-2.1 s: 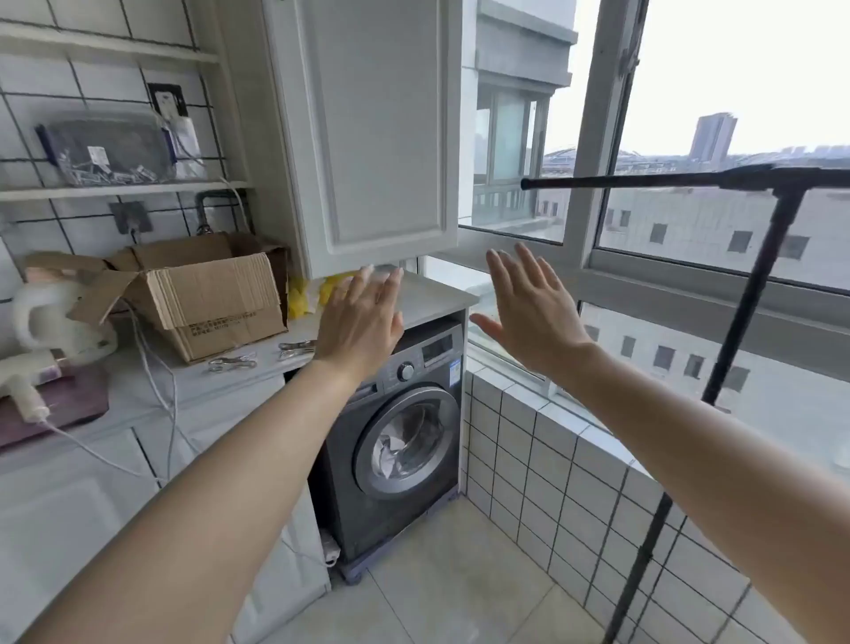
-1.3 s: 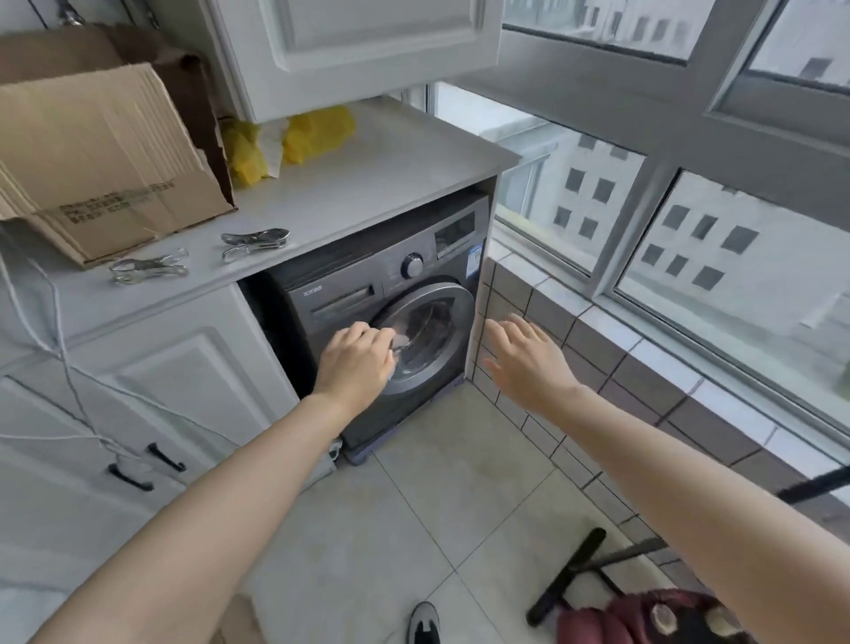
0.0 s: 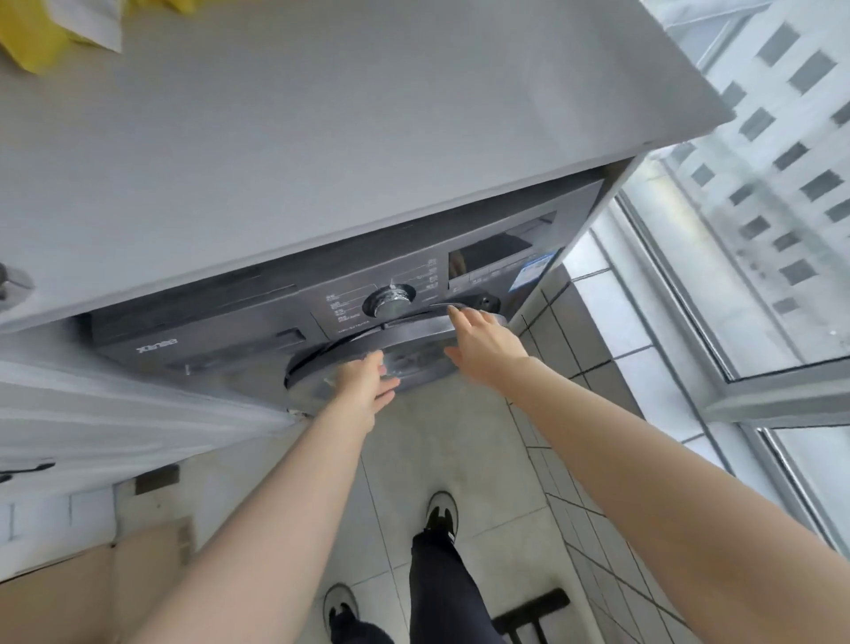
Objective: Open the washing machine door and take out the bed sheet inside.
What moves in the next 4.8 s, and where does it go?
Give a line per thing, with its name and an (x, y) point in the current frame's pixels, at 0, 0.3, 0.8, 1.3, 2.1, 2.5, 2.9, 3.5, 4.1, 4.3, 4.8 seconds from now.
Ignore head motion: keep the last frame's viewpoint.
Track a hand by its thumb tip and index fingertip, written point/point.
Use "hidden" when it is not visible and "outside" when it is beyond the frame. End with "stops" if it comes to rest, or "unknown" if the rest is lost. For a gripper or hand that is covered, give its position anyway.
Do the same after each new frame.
round washing machine door: (405, 351) (397, 357) (388, 386) (386, 457) (311, 504) (286, 509) (284, 513) (265, 520) stops
pale pink bed sheet with blue trim: (374, 340) (374, 340) (374, 340) (374, 340) (374, 340) (374, 340) (374, 340) (374, 340) (374, 340) (370, 316) (373, 335)
left hand: (379, 357)/(383, 363) (394, 344)/(395, 346) (399, 385)/(399, 394) (355, 480)/(349, 469) (251, 576)/(247, 553) (205, 600)/(210, 565) (245, 534)/(240, 494) (362, 419)/(366, 396) (356, 350)/(354, 332) (357, 361)/(360, 354) (364, 390)/(372, 391)
right hand: (448, 347)/(454, 306) (444, 346)/(440, 306) (471, 392)/(451, 372) (409, 524)/(407, 471) (274, 626)/(281, 559) (242, 640)/(254, 568) (369, 550)/(372, 505) (418, 388)/(411, 360) (381, 346)/(369, 302) (380, 344)/(359, 315) (398, 368)/(399, 373)

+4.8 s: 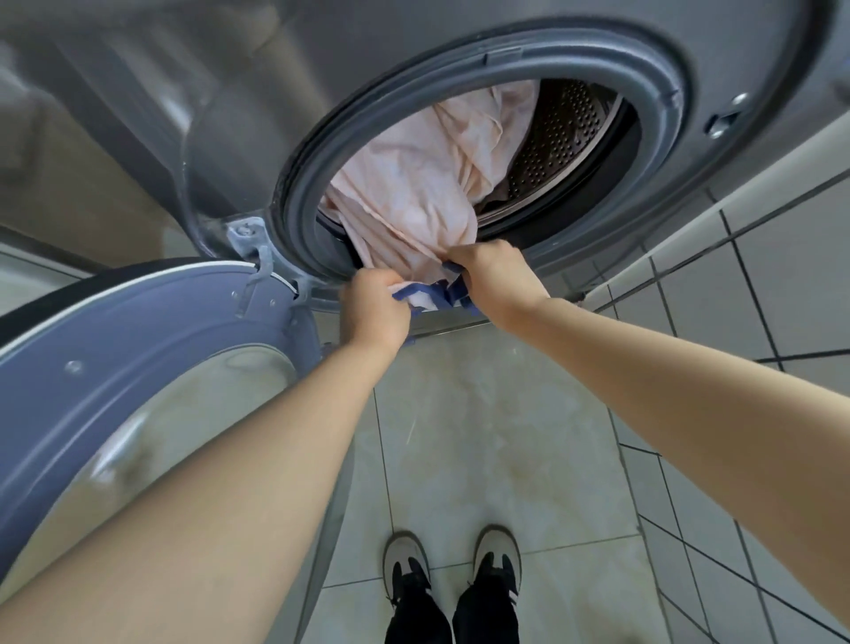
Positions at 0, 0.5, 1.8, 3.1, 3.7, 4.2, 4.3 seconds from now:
pale pink bed sheet with blue trim: (422, 193) (430, 250) (405, 364) (438, 458) (441, 418) (386, 536) (350, 620)
left hand: (391, 308)/(406, 309) (461, 339)/(419, 348) (372, 510)/(363, 476) (379, 464)/(409, 494) (504, 530)/(436, 473) outside/(302, 490) outside/(267, 538)
right hand: (463, 278)/(463, 285) (497, 407)/(517, 420) (492, 387)/(481, 397) (521, 617)/(479, 530) outside/(478, 634) outside outside

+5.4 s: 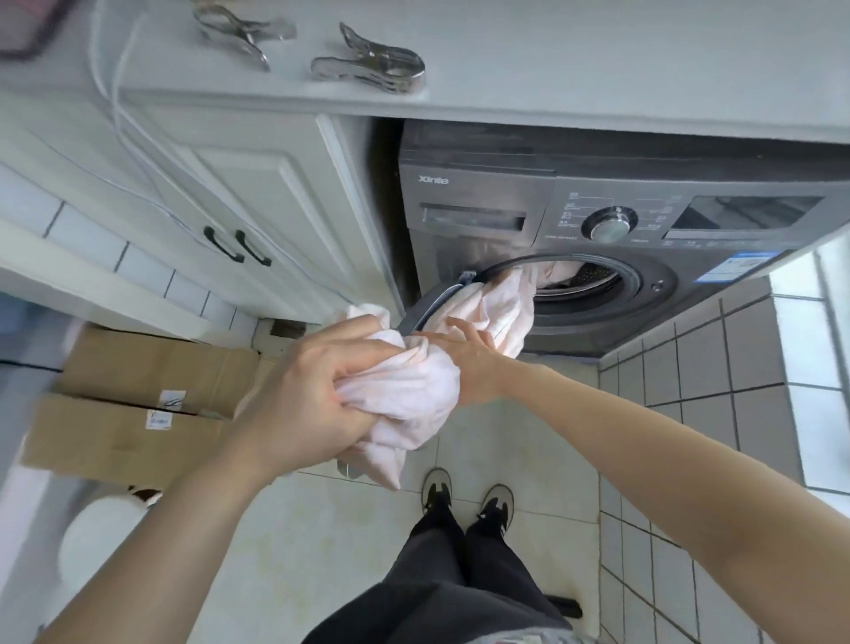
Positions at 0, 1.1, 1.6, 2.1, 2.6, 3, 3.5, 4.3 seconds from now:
pale pink bed sheet with blue trim: (418, 372) (437, 321) (444, 365) (403, 357) (345, 373) (352, 384) (375, 370) (432, 384)
left hand: (395, 385)/(430, 345) (366, 372)/(421, 288) (487, 390)/(445, 235) (349, 356)/(369, 332) (282, 322)/(268, 292) (280, 350)/(269, 319) (314, 396)/(272, 289) (423, 392)/(432, 310)
right hand: (427, 400)/(410, 341) (526, 301)/(514, 239) (495, 327)/(474, 289) (478, 397)/(443, 273) (416, 489)/(383, 412) (436, 448)/(442, 418) (558, 370)/(557, 319) (463, 405)/(479, 321)

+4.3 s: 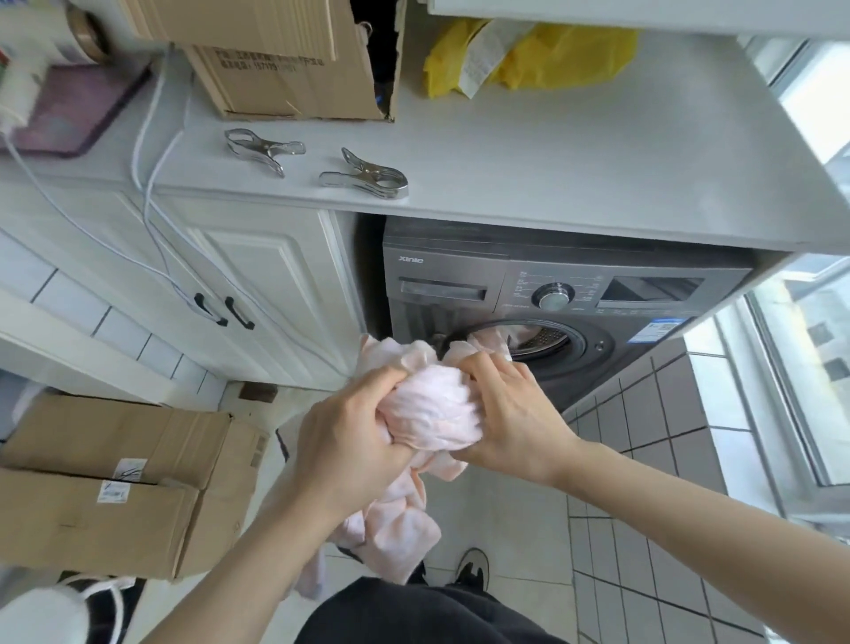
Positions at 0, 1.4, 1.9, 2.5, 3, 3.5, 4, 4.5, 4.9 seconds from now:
pale pink bed sheet with blue trim: (418, 425) (297, 375) (333, 398) (331, 390) (269, 405) (252, 436) (266, 428) (356, 381) (403, 418)
left hand: (412, 430)/(419, 364) (232, 409)/(198, 347) (361, 425)/(301, 317) (303, 388)/(283, 364) (176, 382)/(178, 327) (162, 389)/(161, 339) (163, 379)/(150, 348) (250, 356)/(223, 367) (336, 403)/(308, 405)
right hand: (443, 443)/(454, 373) (475, 298)/(476, 294) (378, 335)/(357, 307) (368, 385)/(378, 330) (382, 443)/(369, 355) (338, 478)/(340, 406) (383, 447)/(385, 402) (511, 397)/(501, 309) (543, 418)/(486, 383)

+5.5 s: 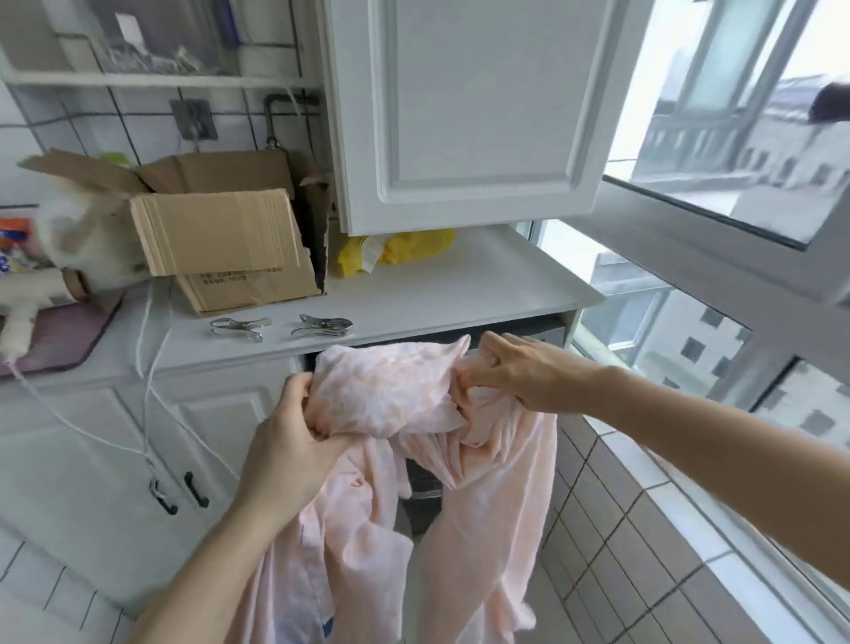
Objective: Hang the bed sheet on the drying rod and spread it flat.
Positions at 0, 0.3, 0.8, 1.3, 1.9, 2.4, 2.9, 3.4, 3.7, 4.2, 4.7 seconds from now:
pale pink bed sheet with blue trim: (405, 445) (430, 396) (495, 231) (595, 81) outside outside outside outside outside outside outside
left hand: (374, 429)/(331, 388) (389, 357)/(370, 329) (436, 154)/(415, 147) outside outside outside outside outside outside outside outside
right hand: (502, 384)/(457, 378) (517, 308)/(475, 318) (620, 94)/(565, 100) outside outside outside unknown

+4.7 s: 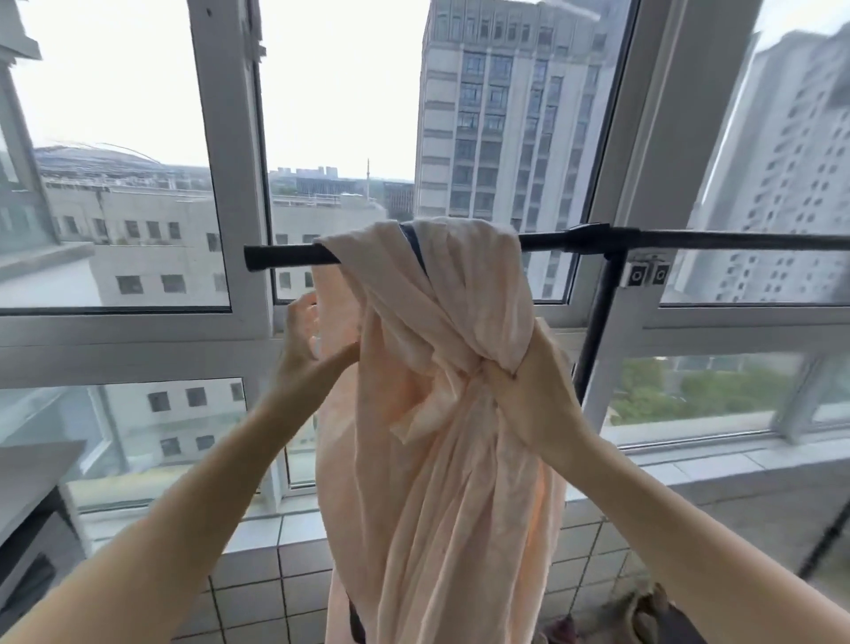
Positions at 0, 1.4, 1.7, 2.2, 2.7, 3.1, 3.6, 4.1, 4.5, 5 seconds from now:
pale pink bed sheet with blue trim: (432, 405) (456, 461) (444, 467) (446, 478) (414, 484) (397, 482) (399, 471) (414, 501) (414, 478) (349, 402)
left hand: (379, 340)/(330, 299) (394, 414)/(403, 428) (406, 418)/(399, 439) (383, 455)/(374, 482) (382, 456)/(379, 473) (401, 474)/(396, 424) (356, 428)/(347, 431) (379, 455)/(389, 420) (390, 474)/(392, 477) (332, 296)/(328, 280)
right hand: (485, 359)/(484, 324) (476, 349)/(541, 281) (459, 411)/(515, 351) (477, 344)/(522, 295) (421, 467)/(478, 438) (448, 470)/(479, 452) (489, 506)/(505, 487) (450, 461)/(486, 458) (438, 447)/(482, 429) (401, 345)/(405, 303)

